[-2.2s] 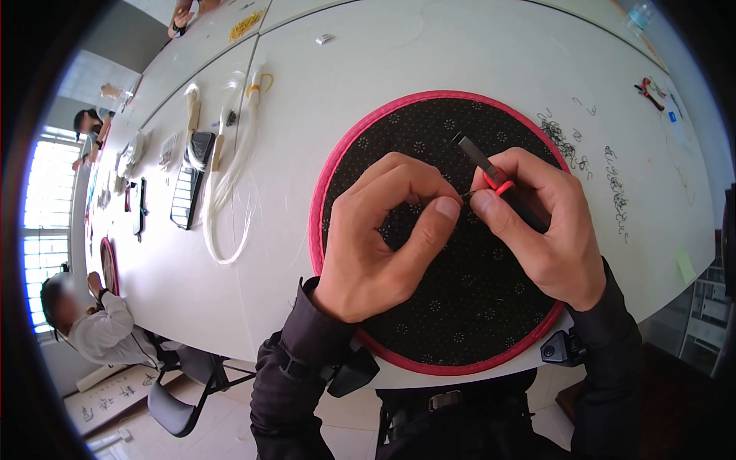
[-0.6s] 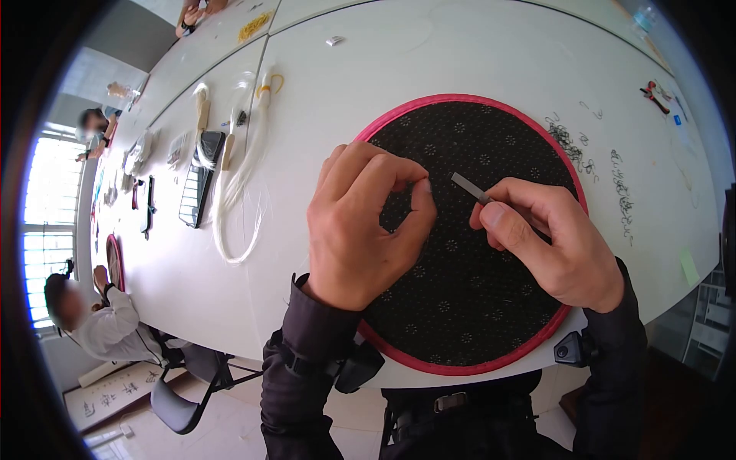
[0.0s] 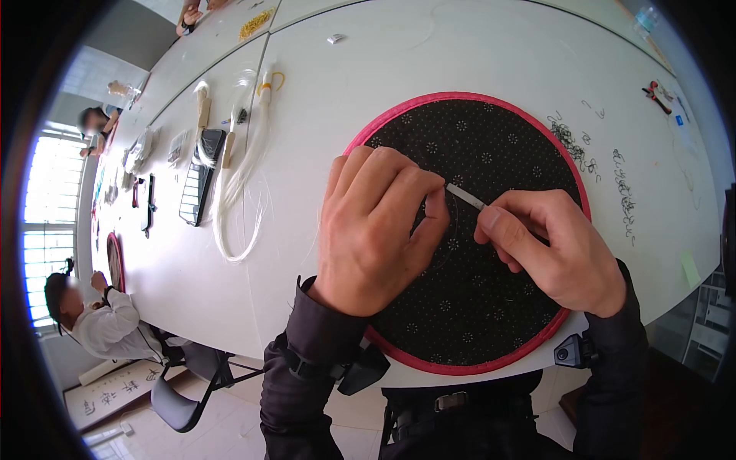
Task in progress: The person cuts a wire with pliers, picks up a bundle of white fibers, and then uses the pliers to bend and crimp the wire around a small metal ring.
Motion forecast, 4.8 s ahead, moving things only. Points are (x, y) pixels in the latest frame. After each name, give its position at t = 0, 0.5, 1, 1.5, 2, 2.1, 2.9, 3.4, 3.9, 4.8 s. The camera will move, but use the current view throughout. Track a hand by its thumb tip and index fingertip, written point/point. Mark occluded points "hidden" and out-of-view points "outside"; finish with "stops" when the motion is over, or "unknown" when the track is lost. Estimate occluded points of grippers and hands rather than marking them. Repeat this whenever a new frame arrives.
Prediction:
red-handled flat-nose pliers: (485, 208) (485, 209) (484, 210) (489, 206) (487, 209) (492, 203) (506, 186) (510, 187) (495, 203) (486, 202)
small metal hook with clear line: (446, 184) (446, 187) (447, 189) (450, 186) (446, 192) (451, 193) (482, 212) (468, 206) (451, 181) (444, 181)
left hand: (421, 194)/(430, 185) (419, 194)/(429, 187) (423, 197)/(437, 185) (426, 199)/(430, 190) (430, 205)/(428, 200) (438, 204)/(435, 197) (455, 217)/(460, 208) (450, 214)/(448, 209) (431, 194)/(427, 190) (434, 191)/(429, 189)
right hand: (482, 216)/(497, 250) (483, 214)/(494, 251) (485, 217)/(495, 253) (487, 213)/(500, 247) (488, 211)/(496, 257) (491, 200)/(498, 250) (492, 204)/(494, 227) (497, 199)/(499, 225) (492, 209)/(502, 238) (478, 213)/(496, 231)

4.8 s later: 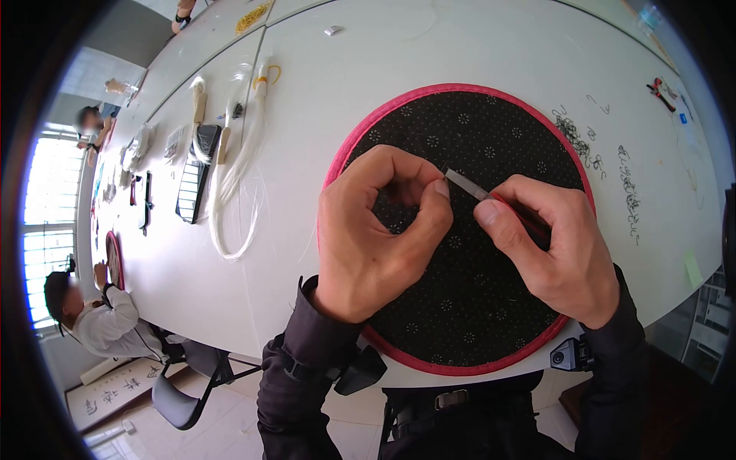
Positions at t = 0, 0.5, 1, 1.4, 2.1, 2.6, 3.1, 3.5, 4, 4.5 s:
red-handled flat-nose pliers: (489, 199) (491, 199) (516, 181) (516, 182) (518, 180) (513, 170) (507, 255) (526, 243) stops
small metal hook with clear line: (445, 176) (445, 174) (487, 204) (488, 208) (291, 123) (165, 140) (380, 171) (505, 238) (630, 208) (633, 220)
left hand: (434, 187)/(429, 185) (433, 190)/(428, 185) (459, 207)/(466, 196) (462, 214)/(462, 205) (272, 128)/(283, 133) (131, 160)/(146, 160) (406, 233)/(393, 235) (538, 278)/(541, 284) (647, 222)/(634, 215) (634, 253)/(628, 247)
right hand: (482, 211)/(500, 229) (486, 207)/(499, 229) (500, 202)/(498, 222) (504, 200)/(502, 226) (512, 202)/(514, 233) (523, 198)/(530, 199) (497, 308)/(500, 248) unknown

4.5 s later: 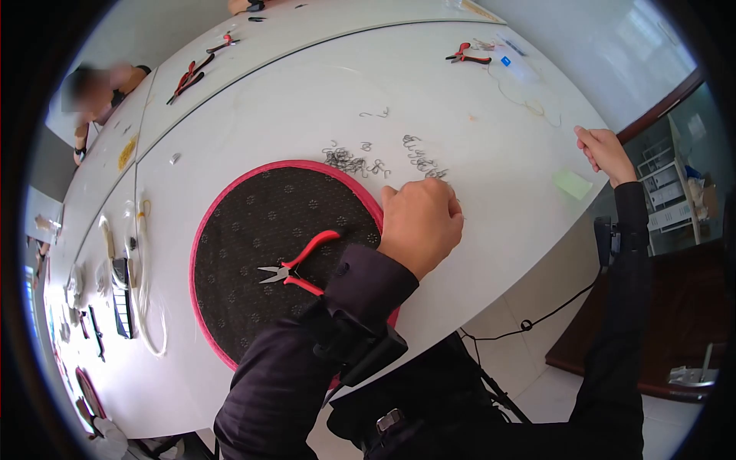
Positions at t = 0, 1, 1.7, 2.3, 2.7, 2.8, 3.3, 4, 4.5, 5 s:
small metal hook with clear line: (426, 192) (454, 204) (454, 204) (454, 204) (454, 204) (454, 204) (454, 204) (454, 204) hidden hidden
light green sticky note: (572, 184) (572, 184) (568, 183) (588, 196) (541, 98) (493, 71) (439, 73) (428, 71) (416, 68) (416, 68)
left hand: (451, 217)/(446, 216) (441, 219)/(442, 206) (409, 224)/(405, 214) (349, 226)/(351, 217) (323, 238)/(326, 227) (312, 246)/(316, 233) (249, 275)/(250, 261) (196, 264)/(203, 259) stops
right hand: (576, 125)/(584, 149) (589, 151)/(594, 168) (584, 188)/(588, 173) (607, 182)/(605, 176) (563, 94)/(553, 85) (517, 66)/(508, 63) (458, 73)/(459, 77) (405, 70)/(405, 68) (230, 136)/(226, 122) (193, 143)/(200, 139)

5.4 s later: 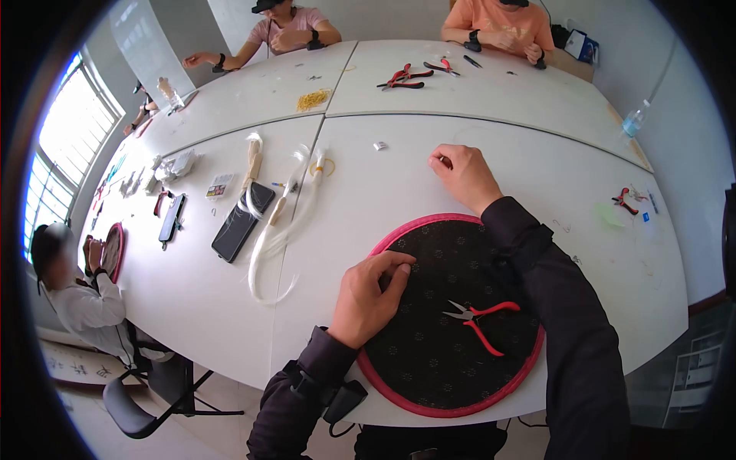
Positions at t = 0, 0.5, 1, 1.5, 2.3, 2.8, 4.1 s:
clear fishing line strand: (435, 156) (463, 149) (476, 199) (518, 164) (459, 155) (473, 184) (529, 393)
left hand: (405, 268)/(408, 260) (402, 176)/(400, 175) (470, 173)/(454, 171) (449, 149)/(442, 153) (440, 138)/(433, 145) (454, 166)/(458, 167) (520, 393)/(517, 387)
right hand: (432, 161)/(436, 162) (460, 170)/(464, 173) (480, 206)/(481, 206) (601, 170)/(589, 172) unknown

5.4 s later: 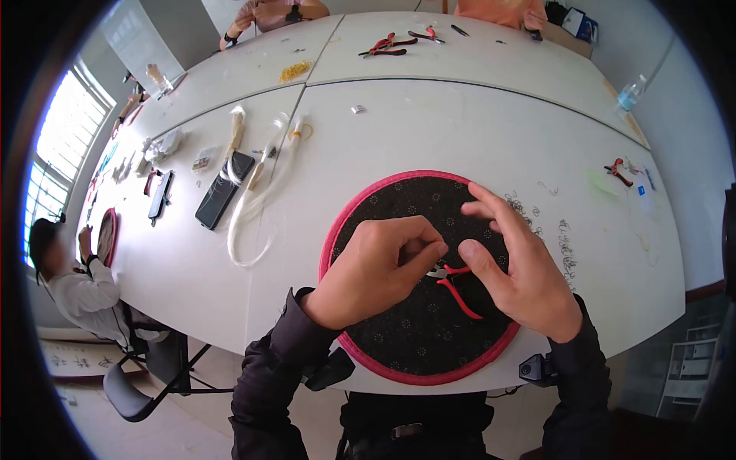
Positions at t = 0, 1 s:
right hand: (464, 246)/(466, 215) (468, 236)/(469, 248)

